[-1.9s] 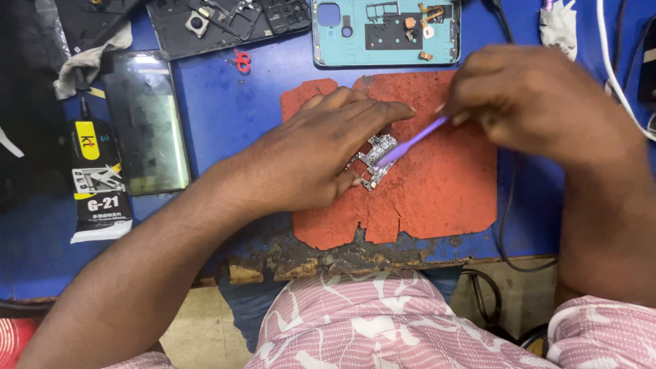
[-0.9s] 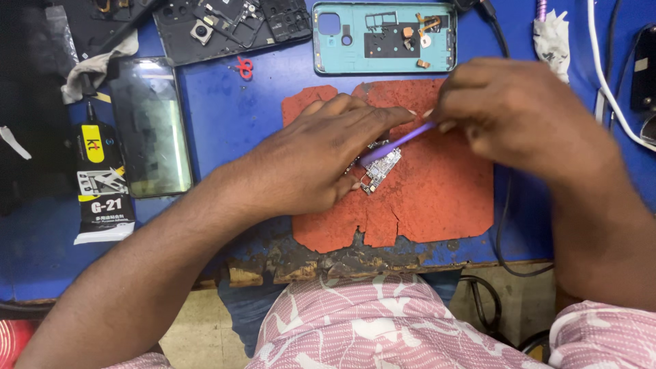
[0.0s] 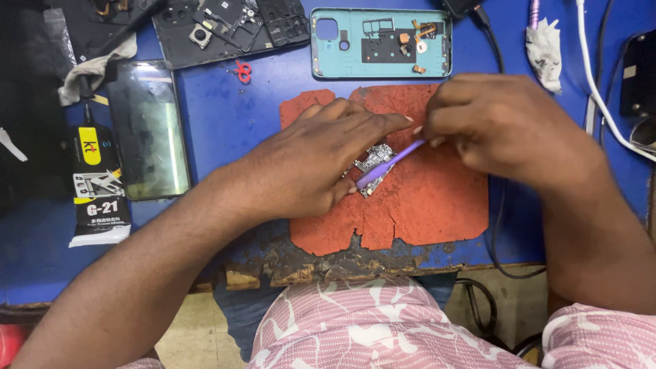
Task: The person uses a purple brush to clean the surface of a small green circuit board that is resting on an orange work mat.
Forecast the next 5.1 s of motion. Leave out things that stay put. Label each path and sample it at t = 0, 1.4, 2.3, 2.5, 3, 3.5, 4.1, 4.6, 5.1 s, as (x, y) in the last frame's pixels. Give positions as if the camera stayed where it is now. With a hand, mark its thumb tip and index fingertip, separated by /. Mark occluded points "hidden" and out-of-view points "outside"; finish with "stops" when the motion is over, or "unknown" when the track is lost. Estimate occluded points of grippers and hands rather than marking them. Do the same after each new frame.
purple toothbrush: (400, 157) (409, 156) (424, 142) (404, 161) (418, 140) (419, 130) (418, 129) (411, 125) (415, 123)
left hand: (344, 178)/(411, 117) (338, 175)/(404, 121) (345, 172)/(408, 122) (344, 174)/(408, 123) (341, 175)/(406, 122) (331, 176)/(407, 103) (342, 178)/(410, 103) (339, 176)/(410, 97) (341, 174)/(408, 97)
right hand: (461, 139)/(437, 133) (474, 133)/(445, 128) (483, 122)/(456, 110) (471, 144)/(442, 133) (477, 125)/(455, 113) (478, 111)/(458, 105) (473, 110)/(455, 102) (467, 107)/(449, 103) (468, 104)/(454, 102)

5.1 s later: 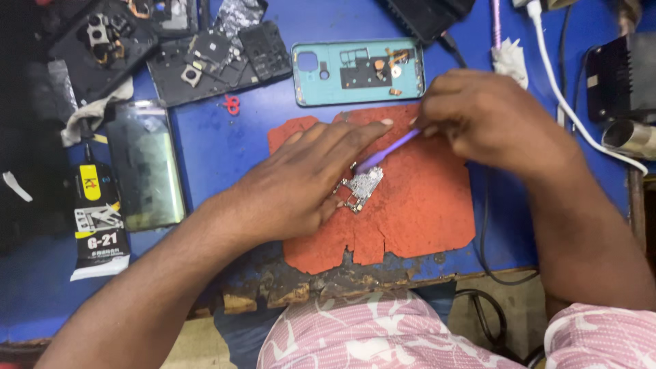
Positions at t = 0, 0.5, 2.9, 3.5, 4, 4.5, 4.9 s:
purple toothbrush: (395, 146) (398, 152) hidden hidden (422, 154) (394, 165) (390, 177)
right hand: (441, 125)/(428, 125) (444, 132)/(425, 127) outside unknown

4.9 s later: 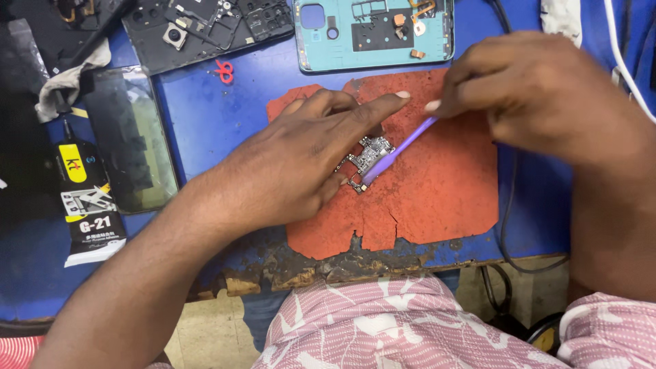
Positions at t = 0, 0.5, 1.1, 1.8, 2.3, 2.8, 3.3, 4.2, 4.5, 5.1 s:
purple toothbrush: (404, 146) (411, 143) (423, 131) (396, 140) (395, 133) (418, 113) (403, 143) (398, 154) (397, 151) (401, 128)
right hand: (497, 102)/(448, 99) (495, 102)/(448, 101) (502, 93)/(450, 93) (490, 103)/(439, 97) (488, 96)/(440, 90) (496, 90)/(449, 85) (495, 108)/(445, 101) (487, 122)/(440, 114) (493, 105)/(444, 103) (485, 96)/(439, 89)

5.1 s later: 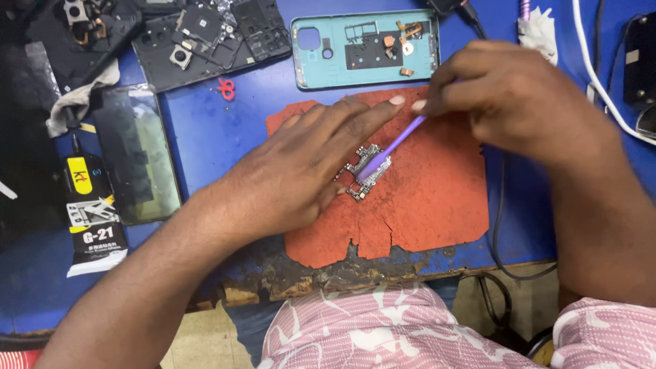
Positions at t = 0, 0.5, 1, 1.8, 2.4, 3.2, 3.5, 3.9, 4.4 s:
purple toothbrush: (398, 141) (394, 136) (396, 131) (403, 134) (404, 143) (417, 141) (415, 141) (414, 137) (412, 126)
left hand: (328, 183)/(395, 104) (329, 178)/(393, 101) (329, 176)/(393, 103) (336, 179)/(393, 107) (340, 178)/(394, 108) (346, 180)/(391, 113) (341, 180)/(391, 113) (347, 181)/(392, 117) (339, 176)/(392, 109)
right hand: (475, 111)/(432, 105) (473, 106)/(432, 96) (468, 100)/(436, 93) (476, 105)/(434, 99) (476, 109)/(437, 104) (483, 112)/(436, 111) (487, 116)/(440, 111) (485, 114)/(436, 108) (475, 104)/(439, 101)

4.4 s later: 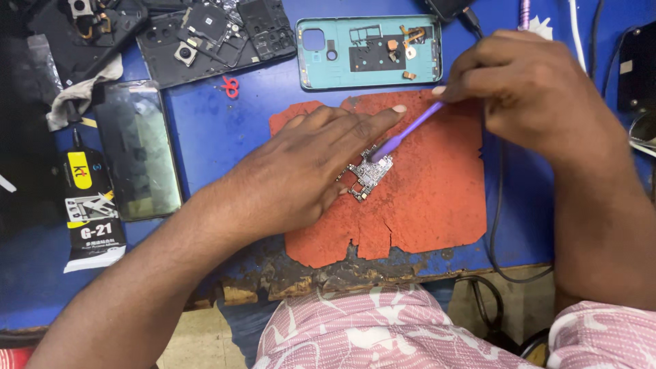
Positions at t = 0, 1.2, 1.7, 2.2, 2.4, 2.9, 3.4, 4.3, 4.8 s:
purple toothbrush: (412, 127) (415, 136) (403, 153) (398, 162) (419, 138) (405, 141) (396, 156) (393, 170) (423, 144)
left hand: (340, 176)/(395, 109) (352, 184)/(393, 114) (352, 182)/(392, 116) (346, 180)/(394, 115) (350, 180)/(392, 117) (350, 181)/(394, 115) (345, 179)/(393, 115) stops
right hand: (474, 106)/(439, 102) (480, 112)/(434, 108) (479, 122)/(431, 117) (478, 126)/(435, 119) (480, 114)/(437, 108) (479, 114)/(435, 107) (480, 116)/(439, 111) (474, 136)/(433, 126) (482, 121)/(441, 112)

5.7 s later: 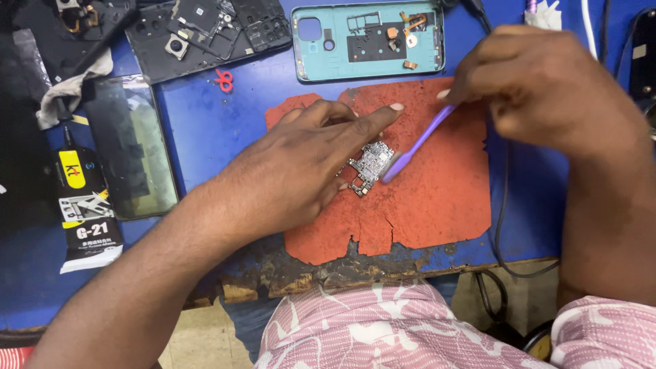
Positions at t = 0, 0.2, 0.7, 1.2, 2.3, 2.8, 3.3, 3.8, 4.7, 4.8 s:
purple toothbrush: (420, 140) (403, 163) (404, 156) (403, 161) (402, 137) (413, 123) (400, 132) (395, 144) (387, 159) (398, 151)
left hand: (340, 176)/(390, 109) (343, 175)/(393, 106) (339, 169)/(389, 96) (329, 166)/(391, 99) (327, 166)/(390, 99) (326, 166)/(388, 97) (333, 164)/(390, 97) (332, 168)/(390, 100) (340, 164)/(392, 105) (338, 165)/(393, 106)
right hand: (488, 110)/(445, 103) (451, 126)/(436, 116) (427, 130)/(437, 104) (428, 128)/(441, 102) (426, 113)/(441, 87) (429, 111)/(451, 88) (424, 112)/(445, 89) (424, 118)/(445, 94) (419, 136)/(441, 110) (421, 132)/(441, 109)

